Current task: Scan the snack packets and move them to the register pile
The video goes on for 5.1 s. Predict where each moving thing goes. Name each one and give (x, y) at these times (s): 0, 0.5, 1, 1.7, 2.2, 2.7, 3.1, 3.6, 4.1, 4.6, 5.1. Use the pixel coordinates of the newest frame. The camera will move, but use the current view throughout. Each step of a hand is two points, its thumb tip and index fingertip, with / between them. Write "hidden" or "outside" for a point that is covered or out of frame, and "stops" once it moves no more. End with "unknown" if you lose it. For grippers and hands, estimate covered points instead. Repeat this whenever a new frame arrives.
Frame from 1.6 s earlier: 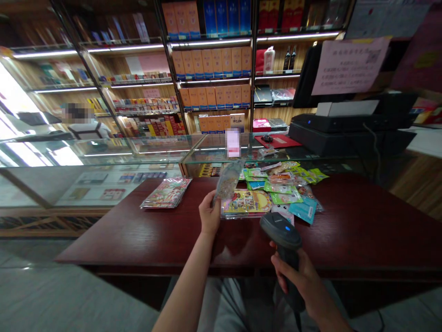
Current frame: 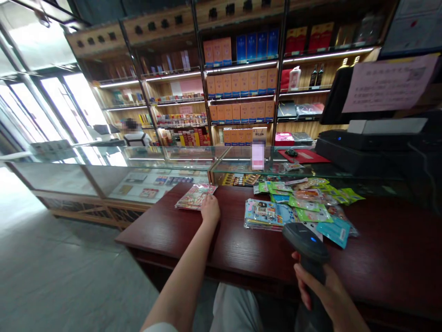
black barcode scanner: (308, 250) (308, 245) (309, 236) (311, 232) (313, 235) (295, 234) (290, 233) (297, 236) (320, 245) (319, 244) (313, 243)
dark pink patterned packet: (196, 196) (200, 195) (200, 193) (215, 175) (233, 180) (247, 189) (248, 189) (247, 187) (267, 203) (272, 210) (272, 209)
left hand: (213, 202)/(215, 199) (208, 203)/(208, 202) (207, 202)/(207, 203) (205, 192)/(208, 187) (230, 193)/(227, 189) (243, 201)/(239, 197) (243, 202)/(239, 197) (242, 201)/(239, 196) (246, 210)/(256, 205) (262, 222)/(268, 214) (270, 225)/(267, 217)
right hand: (293, 260)/(293, 256) (294, 253)/(295, 250) (296, 247)/(296, 245) (300, 240)/(298, 238) (302, 244)/(300, 243) (282, 246)/(285, 242) (278, 243)/(282, 245) (284, 246)/(287, 247) (304, 252)/(305, 252) (304, 252)/(305, 251) (298, 251)/(300, 251)

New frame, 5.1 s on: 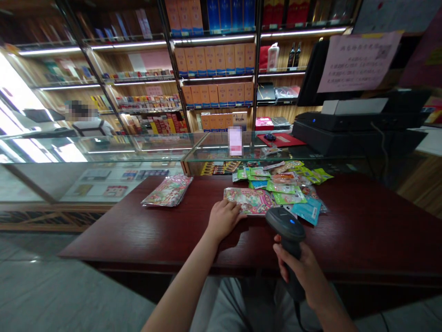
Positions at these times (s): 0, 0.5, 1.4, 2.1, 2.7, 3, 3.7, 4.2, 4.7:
black barcode scanner: (287, 231) (288, 232) (285, 235) (284, 236) (284, 238) (285, 239) (286, 238) (280, 231) (273, 222)
dark pink patterned packet: (168, 191) (168, 191) (168, 191) (168, 191) (164, 195) (164, 192) (219, 171) (234, 176) (233, 176)
left hand: (247, 216)/(244, 208) (248, 216)/(243, 208) (242, 210)/(240, 201) (174, 202)/(173, 198) (171, 210)/(175, 211) (155, 203)/(160, 203) (213, 191)/(207, 191) (224, 197)/(219, 196) (224, 198)/(219, 196)
right hand: (273, 242)/(276, 240) (273, 243)/(276, 241) (272, 246)/(274, 243) (270, 248)/(272, 246) (269, 251)/(272, 247) (271, 253)/(272, 249) (271, 250)/(272, 246) (266, 244)/(268, 241) (258, 234)/(262, 232)

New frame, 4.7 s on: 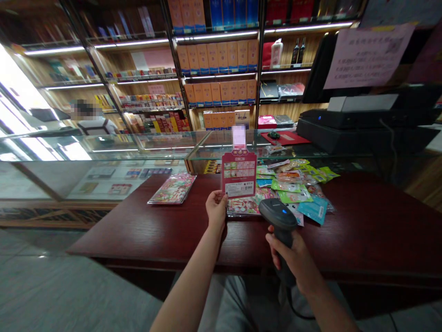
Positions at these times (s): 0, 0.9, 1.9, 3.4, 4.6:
black barcode scanner: (280, 220) (285, 224) (304, 233) (296, 235) (297, 236)
dark pink patterned packet: (239, 173) (238, 173) (253, 197) (252, 203) (252, 203)
dark pink patterned packet: (173, 189) (173, 189) (173, 189) (173, 189) (194, 181)
left hand: (228, 196)/(224, 193) (228, 195)/(223, 192) (226, 206)/(233, 204) (188, 201)/(182, 193) (180, 194)/(187, 187)
right hand: (265, 232)/(269, 230) (272, 235)/(274, 234) (289, 243)/(289, 240) (280, 246)/(282, 244) (281, 248)/(282, 246)

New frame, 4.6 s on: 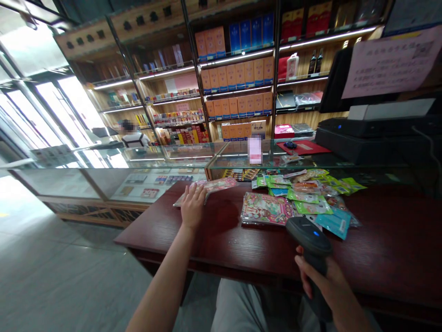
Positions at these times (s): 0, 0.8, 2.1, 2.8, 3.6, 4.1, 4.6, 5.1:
black barcode scanner: (311, 243) (306, 240) (303, 234) (323, 243) (316, 241) (311, 241) (313, 245) (310, 243)
dark pink patterned packet: (216, 185) (251, 178) (254, 179) (267, 204) (270, 204) (268, 207) stops
dark pink patterned packet: (181, 200) (181, 200) (181, 200) (181, 200) (181, 200) (181, 200) (181, 200) (195, 195)
left hand: (202, 197)/(208, 191) (244, 196)/(241, 195) (245, 196)/(242, 192) (241, 208)/(251, 198) (264, 221)/(263, 211) (257, 213)/(259, 204) (212, 202)/(208, 196) (206, 203)/(204, 204)
right hand: (294, 253)/(296, 253) (292, 251)/(293, 250) (287, 243)/(290, 243) (304, 250)/(306, 252) (298, 248)/(300, 249) (293, 250)/(296, 249) stops

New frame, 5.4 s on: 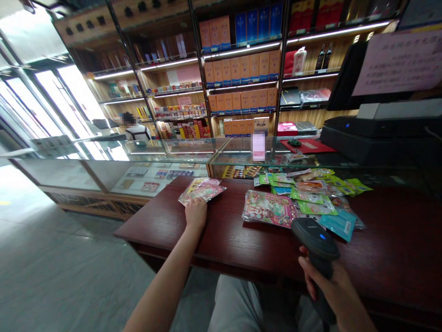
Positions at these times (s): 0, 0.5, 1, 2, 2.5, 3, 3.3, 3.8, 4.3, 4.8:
black barcode scanner: (317, 246) (316, 246) (316, 244) (304, 240) (308, 242) (310, 245) (322, 247) (329, 248) (325, 247) (322, 248)
dark pink patterned packet: (206, 191) (227, 180) (252, 173) (260, 181) (259, 179) (248, 176) (253, 174) (274, 204) (276, 205) (273, 208)
left hand: (200, 204)/(201, 203) (208, 197)/(214, 187) (247, 192)/(246, 188) (251, 196)/(247, 192) (250, 196)/(247, 191) (242, 192)/(239, 188) (240, 193)/(240, 189) (260, 220)/(269, 211) (263, 214)/(266, 205) (213, 198)/(206, 191)
right hand: (298, 254)/(299, 252) (299, 256)/(297, 253) (298, 254)/(297, 251) (286, 249)/(289, 250) (290, 249)/(292, 251) (293, 253)/(295, 253) (303, 255)/(304, 255) (310, 254)/(309, 255) (306, 254)/(306, 252) (302, 256)/(304, 254)

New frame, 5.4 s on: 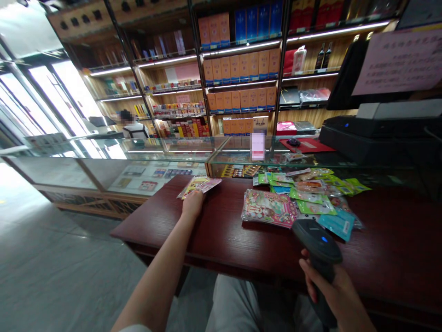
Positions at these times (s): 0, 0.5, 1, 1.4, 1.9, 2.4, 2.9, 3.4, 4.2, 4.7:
black barcode scanner: (318, 248) (318, 248) (313, 248) (295, 246) (298, 246) (303, 247) (312, 248) (313, 244) (314, 242) (309, 228)
light pink packet: (205, 184) (216, 169) (254, 177) (253, 177) (253, 178) (251, 178) (270, 197) (274, 203) (273, 205) (267, 204)
left hand: (199, 197)/(201, 198) (212, 184)/(213, 181) (247, 193)/(246, 191) (247, 194)/(246, 191) (246, 194)/(247, 194) (245, 193)/(244, 190) (250, 204)/(257, 200) (263, 212)/(264, 207) (260, 204)/(262, 202) (212, 193)/(209, 190)
right hand: (299, 256)/(300, 254) (299, 257)/(299, 257) (295, 259)/(299, 264) (279, 258)/(283, 258) (281, 256)/(285, 259) (287, 258)/(288, 253) (295, 256)/(294, 254) (297, 252)/(296, 248) (296, 252)/(297, 247) (293, 237)/(292, 235)

